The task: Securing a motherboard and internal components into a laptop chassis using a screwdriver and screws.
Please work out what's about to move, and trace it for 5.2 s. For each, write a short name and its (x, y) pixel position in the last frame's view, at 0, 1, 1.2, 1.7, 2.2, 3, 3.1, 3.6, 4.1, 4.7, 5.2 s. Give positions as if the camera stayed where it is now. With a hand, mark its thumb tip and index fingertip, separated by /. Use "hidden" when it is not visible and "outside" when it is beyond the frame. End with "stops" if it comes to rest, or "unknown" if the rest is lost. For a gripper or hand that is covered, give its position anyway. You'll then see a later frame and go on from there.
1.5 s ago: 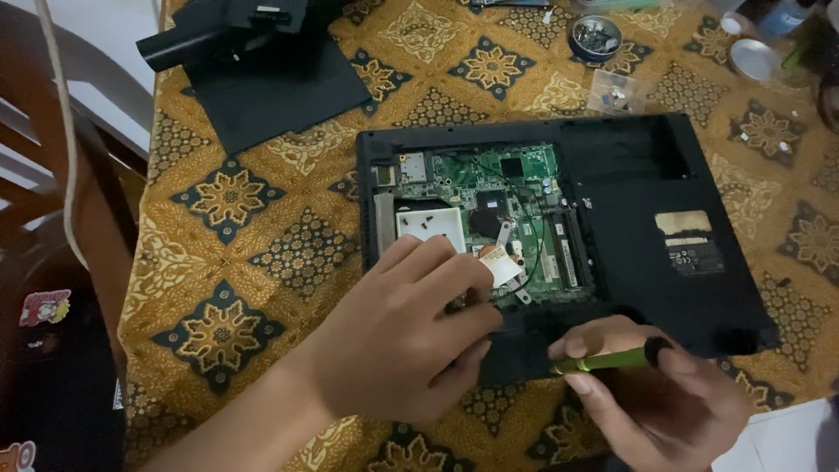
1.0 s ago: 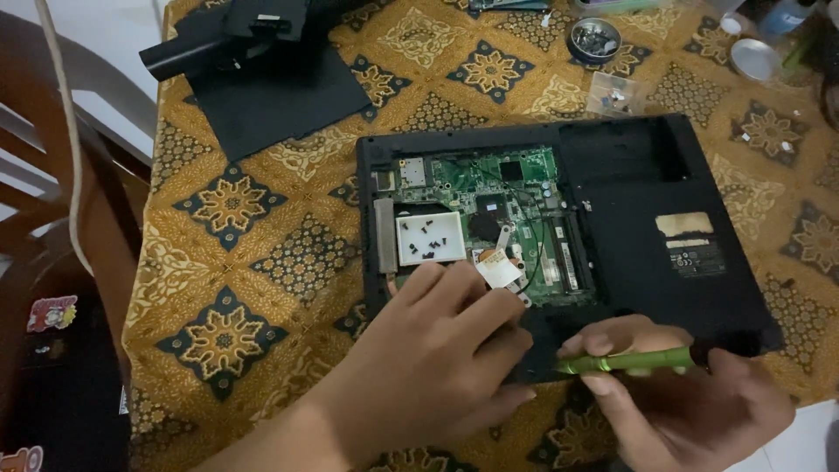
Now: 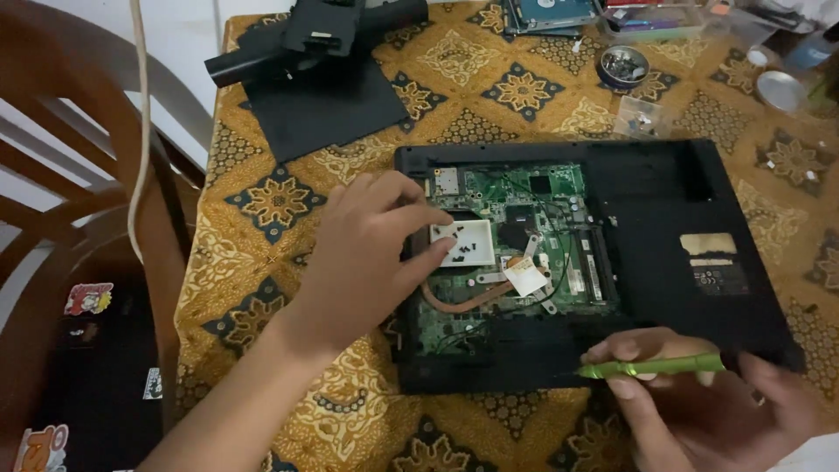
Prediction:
green screwdriver: (653, 366) (521, 373) (520, 373) (519, 372) (528, 373) (496, 370) (492, 375) (504, 369) (503, 380) stops
left hand: (448, 243)/(444, 227) (435, 286)/(445, 268) (428, 284)/(442, 269) (423, 281)/(437, 268) (423, 279)/(435, 266) (419, 265)/(427, 260) stops
right hand: (622, 384)/(748, 360) (515, 418)/(555, 360) (511, 417)/(552, 360) (512, 421)/(550, 358) (553, 388)/(527, 367) (487, 411)/(508, 359) (486, 414)/(504, 372) (505, 409)/(537, 349) (494, 426)/(523, 369) (510, 404)/(522, 367) (504, 408)/(516, 378)

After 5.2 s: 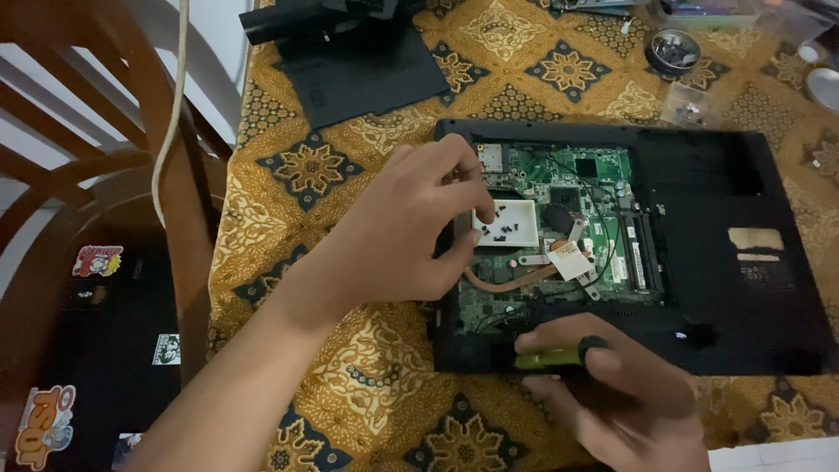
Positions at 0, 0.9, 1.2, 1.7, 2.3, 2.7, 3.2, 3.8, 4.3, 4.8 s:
green screwdriver: (557, 357) (560, 356) (556, 355) (560, 354) (746, 342) outside outside outside outside outside
left hand: (469, 233)/(484, 226) (467, 227)/(482, 228) (469, 231)/(484, 227) (469, 232)/(483, 224) (475, 232)/(489, 220) (459, 237)/(475, 221) (452, 239)/(461, 227) (403, 251)/(414, 231) unknown
right hand: (548, 388)/(573, 358) (552, 384)/(570, 352) (548, 381)/(568, 353) (549, 382)/(576, 345) (704, 377)/outside (837, 390)/outside outside outside outside outside

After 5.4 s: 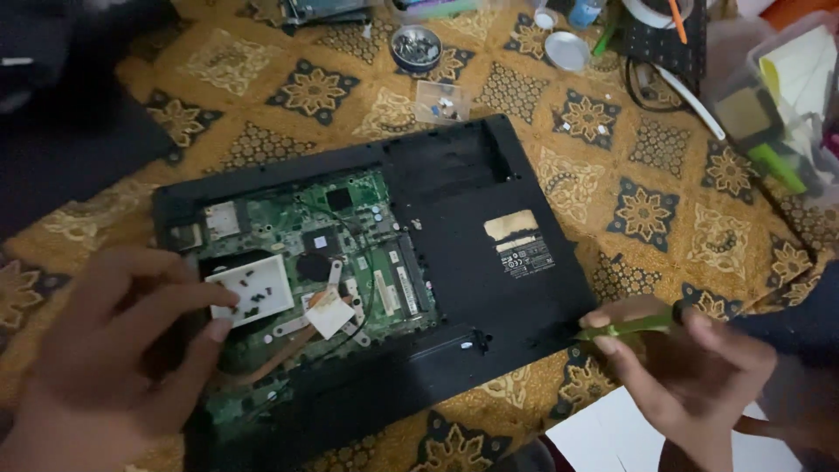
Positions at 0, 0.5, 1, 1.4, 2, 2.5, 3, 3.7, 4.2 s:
green screwdriver: (629, 325) (620, 327) (608, 325) (629, 324) (623, 333) (620, 337) (613, 338) (614, 334) (621, 317)
left hand: (209, 337)/(215, 314) (213, 323)/(219, 302) (211, 326)/(217, 313) (219, 336)/(219, 325) (245, 338)/(253, 328) (235, 341)/(253, 319) (235, 340)/(251, 320) (240, 336)/(247, 317) (237, 334)/(246, 314)
right hand: (603, 366)/(691, 317) (586, 366)/(660, 312) (593, 356)/(651, 317) (603, 345)/(680, 317) (588, 357)/(676, 319) (590, 360)/(650, 320) (582, 359)/(652, 314) (583, 358)/(666, 314) (594, 354)/(671, 304)

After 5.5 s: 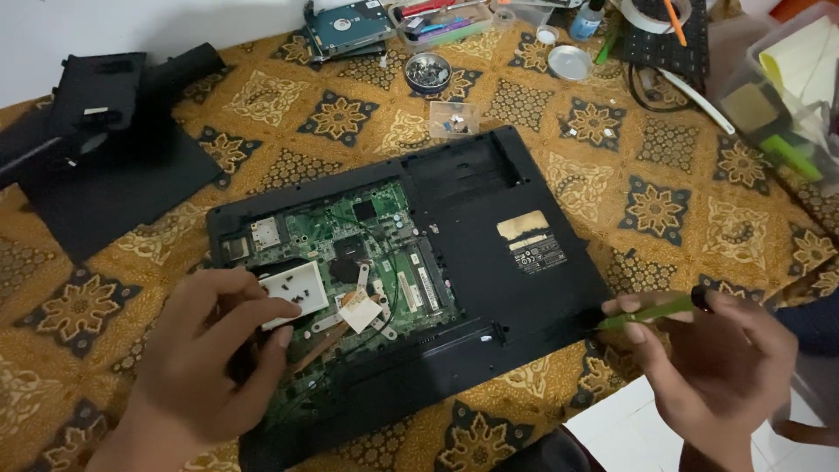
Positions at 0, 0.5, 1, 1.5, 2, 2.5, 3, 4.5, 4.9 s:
green screwdriver: (650, 311) (644, 311) (660, 317) (481, 396) (390, 352) (449, 277) (425, 327) outside outside
left hand: (281, 333)/(290, 316) (283, 332)/(291, 313) (286, 336)/(292, 316) (394, 424)/(387, 413) (342, 400)/(340, 402) (282, 346)/(306, 337) (334, 372)/(322, 353) (304, 330)/(281, 354) (310, 320)/(296, 340)
right hand: (633, 341)/(707, 297) (628, 342)/(696, 292) (637, 340)/(733, 295) (460, 424)/(557, 370) (420, 348)/(396, 343) (483, 279)/(458, 266) (461, 328)/(437, 320) (295, 15)/outside (274, 9)/(294, 5)

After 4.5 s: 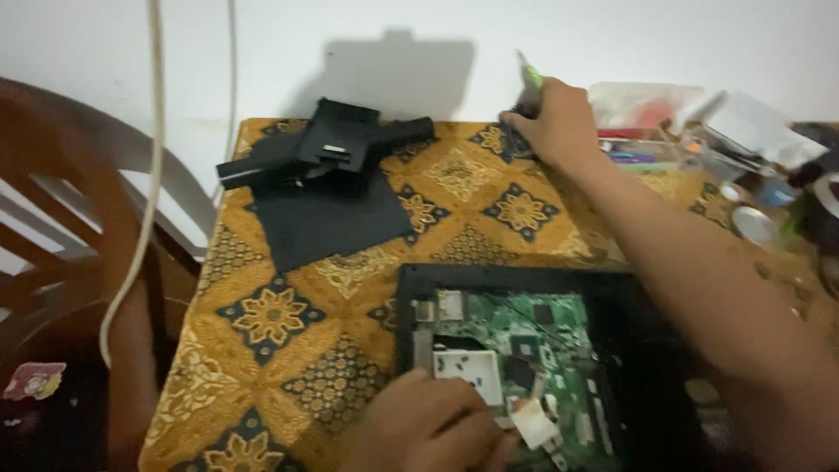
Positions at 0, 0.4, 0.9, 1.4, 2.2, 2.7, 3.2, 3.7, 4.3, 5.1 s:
green screwdriver: (532, 77) (535, 67) (538, 72) (487, 89) (550, 40) (628, 353) (678, 393) (610, 416) (639, 356) (619, 400)
small metal ring magnet: hidden hidden hidden hidden (515, 82) (548, 204) (605, 412) (582, 407) (576, 400) (576, 410)
left hand: (511, 432)/(484, 447) (527, 428)/(497, 438) (517, 433)/(496, 437) (525, 435)/(503, 440) (516, 431)/(503, 433) outside/(572, 411) (616, 451)/(601, 414) (585, 433)/(581, 397) (577, 434)/(576, 402) (580, 440)/(576, 404)
right hand: (512, 120)/(533, 109) (496, 111)/(514, 112) (500, 118)/(523, 115) (503, 112)/(496, 108) (517, 102)/(540, 94) (568, 435)/(610, 409) (611, 432)/(640, 421) (631, 430)/(631, 432) (655, 375)/(647, 370) (636, 411)/(617, 372)

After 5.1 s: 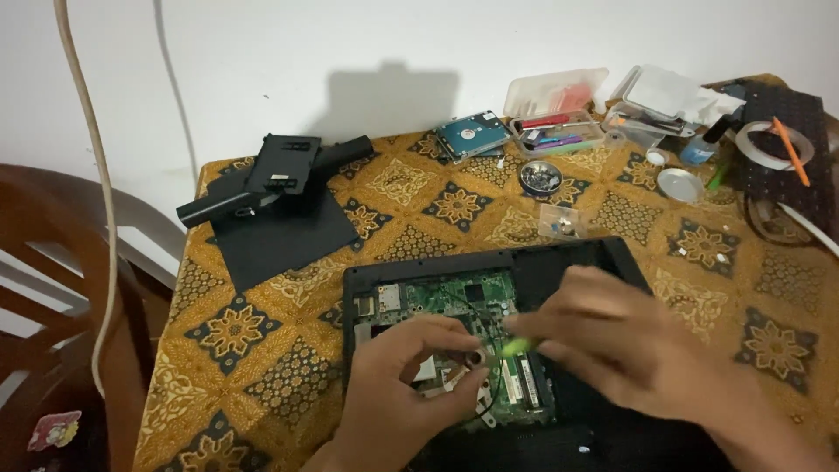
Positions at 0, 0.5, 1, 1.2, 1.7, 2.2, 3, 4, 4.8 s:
green screwdriver: (518, 346) (535, 317) (518, 349) (529, 309) (520, 358) (528, 323) (607, 315) (511, 469) outside
small metal ring magnet: (475, 358) (475, 358) (477, 361) (476, 359) (478, 359) (475, 357) (454, 330) (424, 324) (423, 325)
left hand: (480, 383)/(474, 353) (478, 381)/(470, 350) (482, 387)/(475, 357) (482, 385)/(475, 355) (483, 387)/(477, 354) (479, 384)/(477, 351) (459, 354)/(456, 324) (434, 343)/(423, 319) (436, 344)/(421, 319)
right hand: (536, 353)/(513, 321) (562, 327)/(539, 315) (557, 350)/(533, 344) (560, 326)/(538, 315) (548, 353)/(530, 335) (556, 346)/(540, 327) (610, 349)/(591, 310) outside/(486, 460) outside

